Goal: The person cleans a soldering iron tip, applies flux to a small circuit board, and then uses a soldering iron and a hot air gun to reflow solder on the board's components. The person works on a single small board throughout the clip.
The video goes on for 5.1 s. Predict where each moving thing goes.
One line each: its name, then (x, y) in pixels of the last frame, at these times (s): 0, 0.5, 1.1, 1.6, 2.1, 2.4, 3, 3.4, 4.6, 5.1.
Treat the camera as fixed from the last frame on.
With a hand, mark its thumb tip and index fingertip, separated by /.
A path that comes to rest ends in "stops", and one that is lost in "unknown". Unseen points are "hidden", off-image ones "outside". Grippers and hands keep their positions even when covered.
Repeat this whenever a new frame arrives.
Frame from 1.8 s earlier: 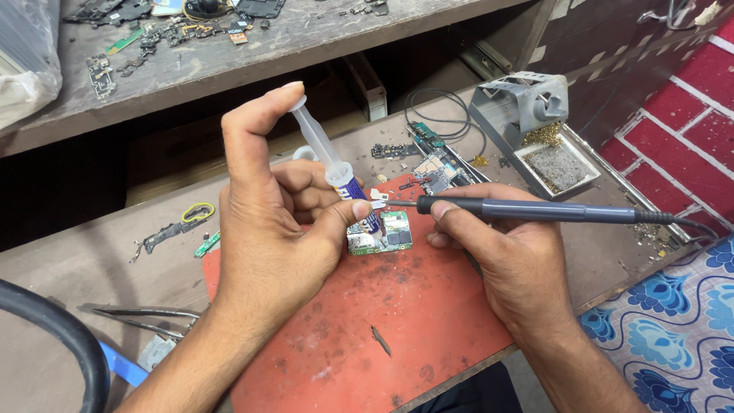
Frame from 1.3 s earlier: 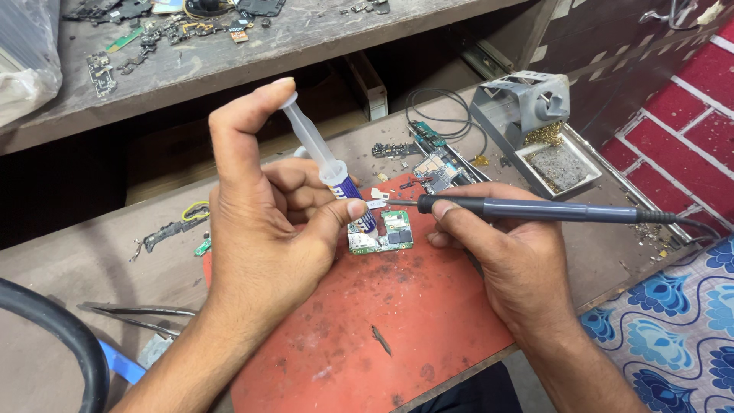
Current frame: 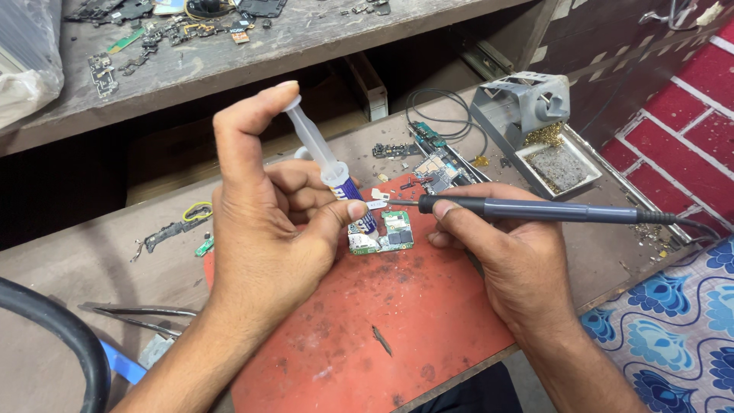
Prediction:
flux paste syringe: (333, 171) (338, 170) (339, 167) (336, 163) (323, 156) (304, 150) (308, 155) (304, 151) (326, 174) (327, 172)
left hand: (347, 200)/(285, 92) (345, 202)/(288, 98) (343, 195)/(289, 90) (337, 192)/(287, 86) (329, 183)/(267, 78) (312, 171)/(243, 69) (314, 180)/(249, 75) (308, 182)/(241, 81) (341, 198)/(280, 89) (338, 200)/(280, 94)

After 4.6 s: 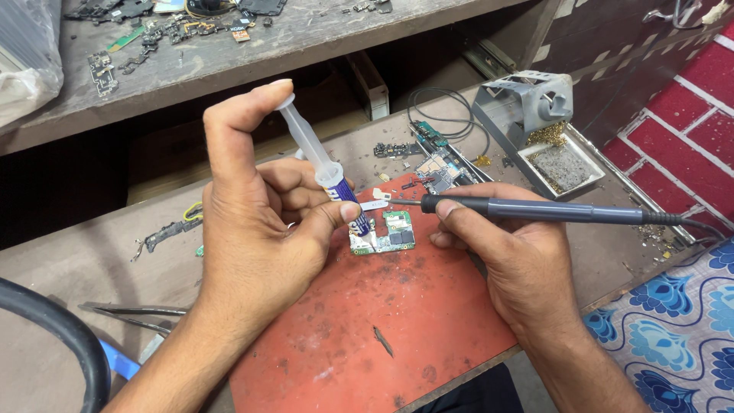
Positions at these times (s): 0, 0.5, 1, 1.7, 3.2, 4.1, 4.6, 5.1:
flux paste syringe: (327, 172) (327, 171) (323, 172) (325, 172) (297, 136) (395, 161) (382, 170) (382, 170)
blue-grey soldering iron: (534, 210) (535, 210) (536, 210) (537, 211) (538, 210) (566, 216) (555, 212) (564, 219)
curved silver tweezers: (368, 205) (368, 205) (368, 205) (368, 205) (368, 205) (368, 205) (353, 207) (326, 191)
left hand: (341, 197)/(280, 86) (339, 199)/(280, 91) (337, 196)/(275, 84) (332, 199)/(274, 91) (315, 175)/(235, 54) (363, 166)/(371, 160) (318, 222)/(327, 212) (323, 203)/(322, 186)
right hand: (451, 209)/(444, 197) (451, 209)/(445, 198) (452, 209)/(445, 198) (453, 209)/(446, 198) (455, 206)/(449, 197) (485, 195)/(478, 186) (479, 200)/(471, 190) (462, 204)/(458, 184)

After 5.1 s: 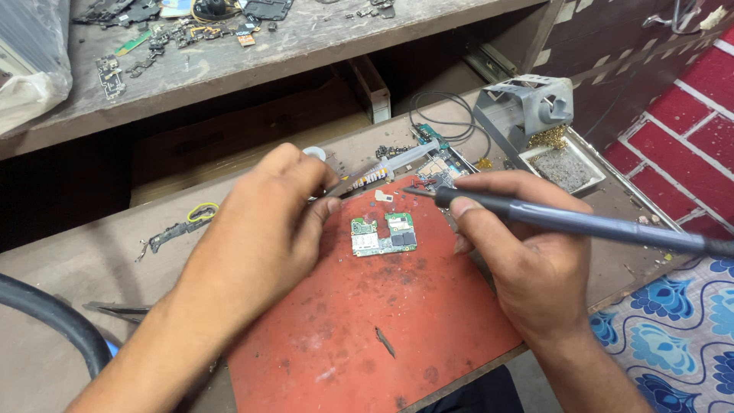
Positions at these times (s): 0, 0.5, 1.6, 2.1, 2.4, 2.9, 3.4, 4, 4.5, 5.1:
blue-grey soldering iron: (564, 221) (518, 192) (503, 213) (505, 213) (506, 213) (506, 211) (517, 207) (532, 220) stops
curved silver tweezers: (327, 193) (315, 209) (316, 220) (317, 219) (318, 217) (318, 212) (318, 215) (334, 215) stops
left hand: (324, 204)/(324, 188) (331, 220)/(326, 218) (329, 232)/(325, 232) (329, 232)/(327, 232) (329, 230)/(326, 228) (327, 221)/(322, 220) (330, 225)/(327, 223) (347, 227)/(338, 231) stops
right hand: (463, 206)/(459, 186) (428, 199)/(421, 189) (417, 232)/(416, 223) (417, 232)/(418, 224) (417, 232)/(416, 224) (419, 231)/(419, 223) (430, 220)/(426, 212) (443, 240)/(437, 230) stops

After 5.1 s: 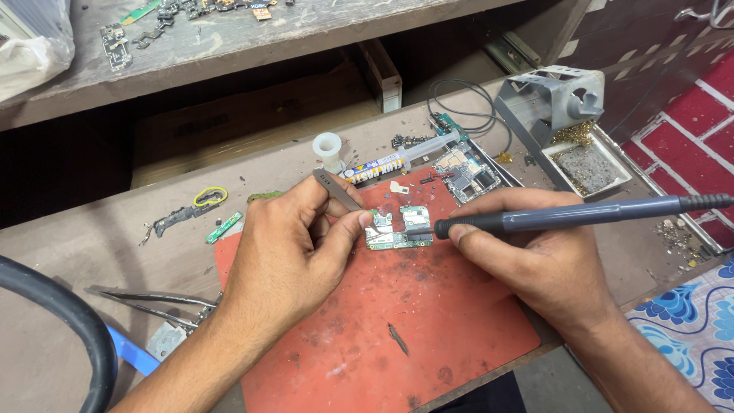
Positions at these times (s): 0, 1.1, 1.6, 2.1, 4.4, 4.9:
blue-grey soldering iron: (560, 216) (576, 197) (418, 153) hidden hidden hidden
curved silver tweezers: (349, 203) (336, 222) (275, 266) stops
left hand: (362, 215)/(355, 216) (323, 230)/(315, 231) outside unknown
right hand: (460, 234)/(456, 224) (457, 201)/(449, 184) (241, 162)/(227, 140) unknown

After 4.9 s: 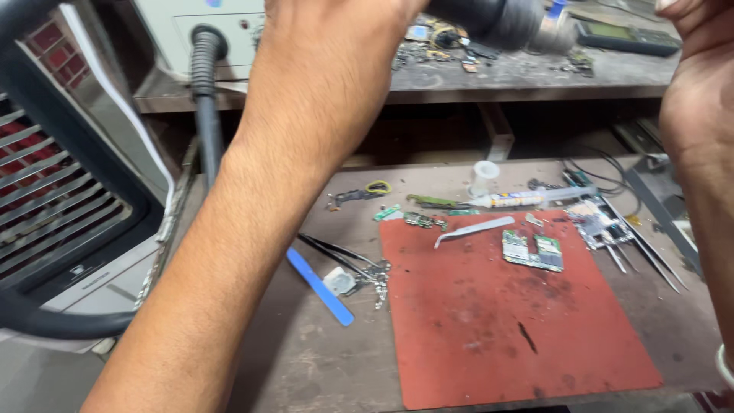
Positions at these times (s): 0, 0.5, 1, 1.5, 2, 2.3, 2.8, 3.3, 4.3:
blue-grey soldering iron: hidden outside outside outside outside (708, 253) (672, 259) (660, 265) (654, 268)
black hot air gun with hose: (473, 14) (574, 123) (598, 98) (599, 101) (555, 111) (536, 126) (522, 138) (521, 147) (521, 158)
left hand: (389, 24)/(427, 4) (549, 96)/(562, 73) (539, 103)/(574, 36) (583, 127)/(506, 20) (524, 128)/(481, 42) (515, 139)/(475, 57) (510, 147)/(472, 71) (511, 157)/(467, 79) (511, 158)/(478, 90)
right hand: outside/(701, 18) (636, 73)/(622, 63) (612, 123)/(648, 69) (603, 142)/(639, 95) outside/(716, 139) (601, 235)/(590, 222) (567, 257)/(563, 250) (560, 260)/(559, 249) (556, 263)/(555, 253)

